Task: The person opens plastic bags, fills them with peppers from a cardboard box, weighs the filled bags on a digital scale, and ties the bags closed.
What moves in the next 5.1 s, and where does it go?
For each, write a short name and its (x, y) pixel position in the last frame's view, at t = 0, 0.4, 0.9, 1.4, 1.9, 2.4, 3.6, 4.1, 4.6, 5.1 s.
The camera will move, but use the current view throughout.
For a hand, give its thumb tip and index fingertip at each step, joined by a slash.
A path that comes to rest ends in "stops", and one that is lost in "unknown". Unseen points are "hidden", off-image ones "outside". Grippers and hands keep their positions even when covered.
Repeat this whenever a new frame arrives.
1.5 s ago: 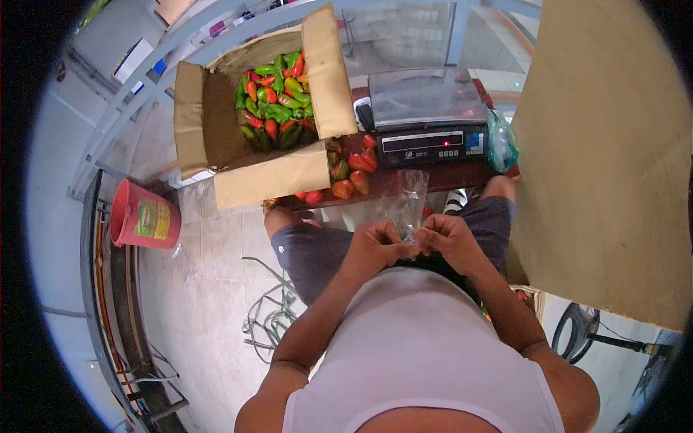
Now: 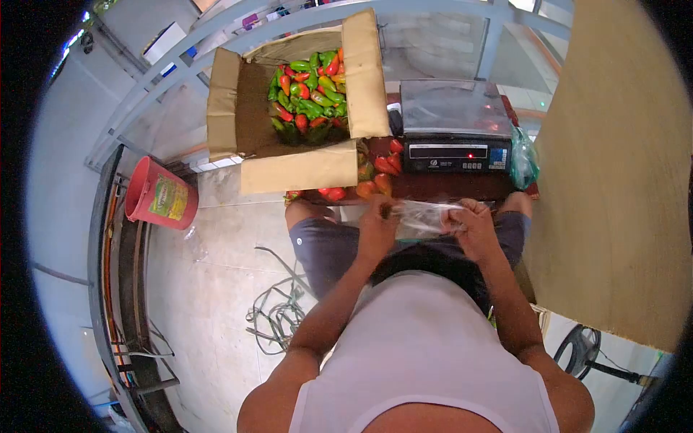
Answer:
clear plastic bag: (424, 218) (424, 199) (433, 201) (431, 220) (476, 193) (493, 190) (478, 186) (414, 140) (456, 169) (459, 196)
handful of red and green peppers: hidden hidden hidden hidden hidden hidden (297, 115) (387, 84) (449, 153) (459, 189)
left hand: (396, 209)/(395, 203) (397, 216)/(394, 203) (405, 220)/(409, 211) (414, 244)/(413, 238) (356, 157)/(372, 137) (328, 90)/(296, 84) (306, 97)/(300, 100) (404, 72)/(381, 46) (450, 158)/(458, 134) (456, 186)/(468, 169)
right hand: (449, 211)/(452, 216) (449, 208)/(453, 192) (453, 203)/(456, 178) (450, 221)/(443, 210) (492, 198)/(491, 188) (502, 194)/(503, 192) (489, 199)/(492, 181) (418, 133)/(411, 113) (467, 160)/(463, 140) (466, 188)/(471, 177)

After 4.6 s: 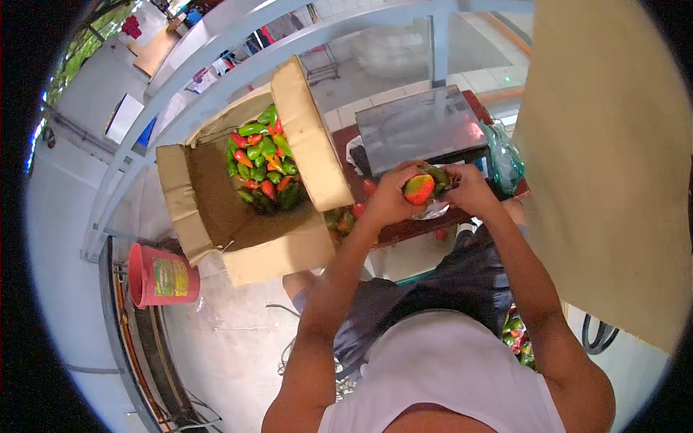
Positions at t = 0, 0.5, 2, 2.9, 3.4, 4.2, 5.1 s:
clear plastic bag: (436, 204) (447, 219) (414, 120) (428, 121) (431, 124) (425, 123) (433, 128)
handful of red and green peppers: (424, 185) (446, 209) (422, 140) (427, 143) stops
green pepper: hidden hidden hidden hidden (225, 151) (427, 116) (436, 135)
left hand: (427, 205)/(429, 177) (441, 216)/(450, 194) (348, 122)/(354, 107) (284, 191)/(280, 190) (235, 152)/(236, 139) (394, 104)/(393, 93) (431, 97)/(430, 93)
right hand: (445, 197)/(436, 175) (453, 212)/(454, 197) (421, 104)/(412, 69) (506, 160)/(504, 142) (447, 94)/(440, 82) (439, 101)/(419, 71) (457, 105)/(437, 86)

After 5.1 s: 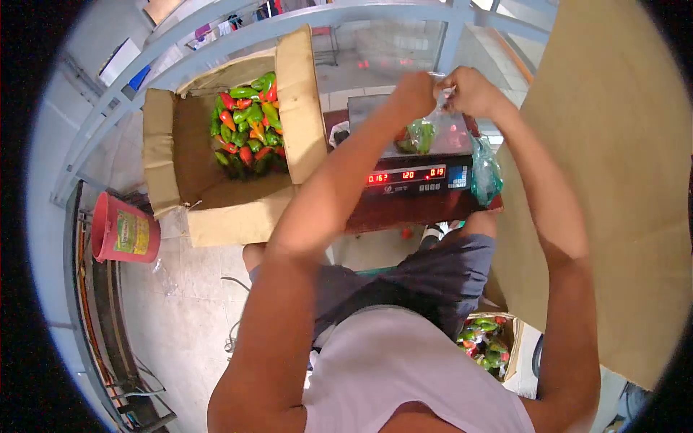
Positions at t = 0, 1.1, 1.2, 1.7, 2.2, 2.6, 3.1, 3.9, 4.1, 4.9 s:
clear plastic bag: (424, 124) (414, 120) (402, 117) (406, 130) (404, 127) (400, 121) (401, 120) (420, 115) (426, 113) (463, 232)
handful of red and green peppers: (415, 139) (388, 134) (388, 134) (388, 134) (388, 134) (388, 134) (388, 134) (412, 136) (414, 134) (432, 245)
small green pepper: hidden hidden hidden hidden hidden hidden (242, 103) (430, 101) hidden hidden
left hand: (429, 95)/(429, 92) (443, 121)/(441, 118) (429, 116)/(428, 108) (251, 111)/(251, 106) (276, 127)/(272, 120) (242, 125)/(246, 118) (252, 102)/(254, 97) (422, 100)/(429, 89) (418, 100)/(423, 96) (491, 211)/(483, 190)
right hand: (453, 108)/(438, 86) (455, 113)/(443, 99) (457, 108)/(443, 91) (460, 111)/(448, 106) (458, 119)/(449, 106) (458, 108)/(446, 84) (463, 106)/(456, 94) (444, 98)/(428, 66) (459, 82)/(438, 56) (458, 227)/(424, 177)

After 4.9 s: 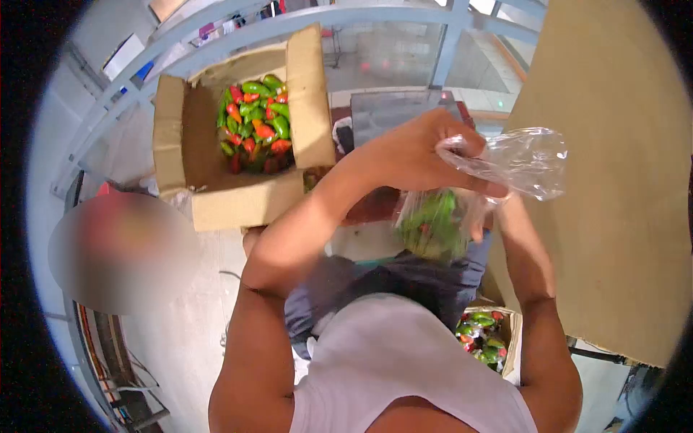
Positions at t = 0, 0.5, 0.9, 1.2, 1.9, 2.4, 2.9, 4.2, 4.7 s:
clear plastic bag: (460, 200) (395, 294) (405, 289) (419, 313) (420, 328) (444, 248) (390, 218) (401, 225) (411, 213)
handful of red and green peppers: (431, 225) (378, 321) (413, 343) (397, 347) (422, 331) (437, 239) (381, 209) (408, 213) (402, 213)
left hand: (485, 175)/(477, 159) (446, 231)/(426, 216) (394, 194)/(393, 180) (471, 224)/(460, 216) (393, 310)/(395, 291) (445, 308)/(450, 300) (428, 317)/(432, 306) (405, 236)/(401, 243) (421, 238)/(422, 224)
right hand: (456, 202)/(424, 157) (407, 331)/(346, 331) (429, 337)/(375, 351) (432, 358)/(370, 341) (409, 308)/(392, 304) (517, 295)/(512, 278) (426, 239)/(438, 243) (417, 239)/(415, 231) (427, 221)/(423, 219)

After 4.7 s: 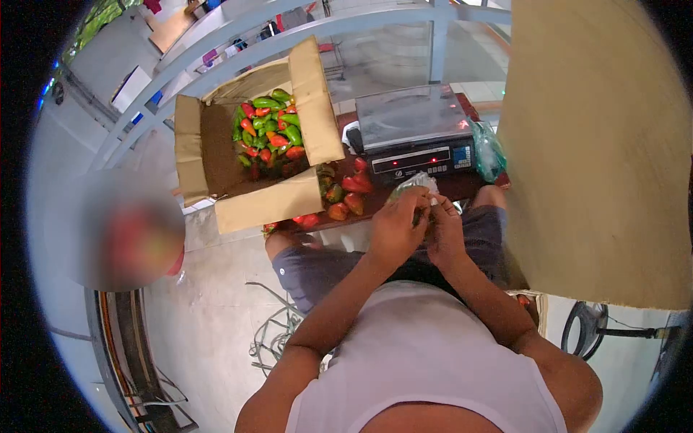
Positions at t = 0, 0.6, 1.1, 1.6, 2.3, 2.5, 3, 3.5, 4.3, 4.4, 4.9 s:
clear plastic bag: (417, 192) (460, 231) (526, 288) (513, 307) hidden hidden hidden hidden hidden hidden hidden
clear plastic bag: hidden hidden hidden hidden (485, 139) (462, 174) (421, 204) (389, 235) (401, 204) (406, 199) (408, 204)
handful of red and green peppers: (409, 194) (487, 254) (527, 286) (513, 307) hidden hidden hidden hidden hidden hidden hidden
left hand: (427, 212)/(426, 197) (462, 237)/(466, 218) (511, 275)/(523, 254) (492, 162)/(493, 158) (464, 139)/(461, 145) (427, 182)/(427, 184) (389, 241)/(381, 238) (386, 235)/(381, 228) (373, 228)/(374, 225) (377, 230)/(375, 229) (375, 225)/(375, 235)
right hand: (433, 198)/(429, 196) (465, 235)/(462, 229) (550, 276)/(526, 270) (528, 309)/(533, 305) (482, 172)/(497, 154) (476, 183)/(485, 151) (460, 238)/(450, 160) (380, 228)/(374, 207) (425, 186)/(424, 182) (430, 180)/(429, 176) (437, 180)/(436, 176)

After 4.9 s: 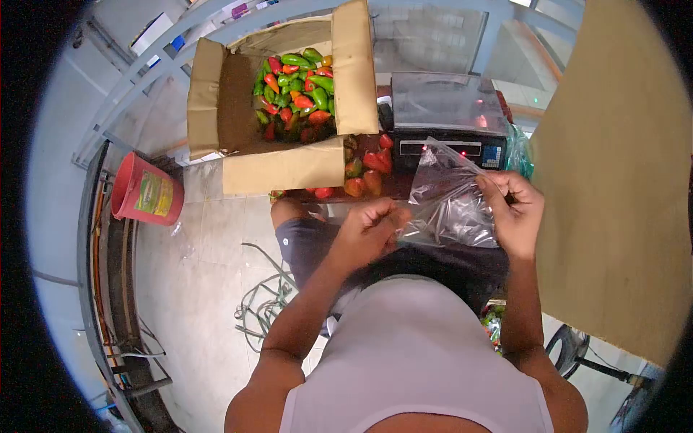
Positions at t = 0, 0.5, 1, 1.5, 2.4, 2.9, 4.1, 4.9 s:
clear plastic bag: (447, 200) (452, 210) (423, 211) (418, 219) (415, 217) (417, 223) (483, 179) (484, 179)
left hand: (406, 216)/(404, 226) (412, 225)/(414, 225) (414, 239)/(414, 233) (401, 222)/(394, 228) (398, 208)/(393, 197) (400, 214)/(399, 204) (319, 119)/(313, 89) (315, 111)/(318, 96)
right hand: (484, 181)/(483, 176) (484, 189)/(483, 182) (457, 216)/(462, 208) (445, 213)/(442, 215) (435, 218)/(436, 201) (432, 223)/(434, 204) (498, 191)/(503, 186) (500, 190)/(505, 183)

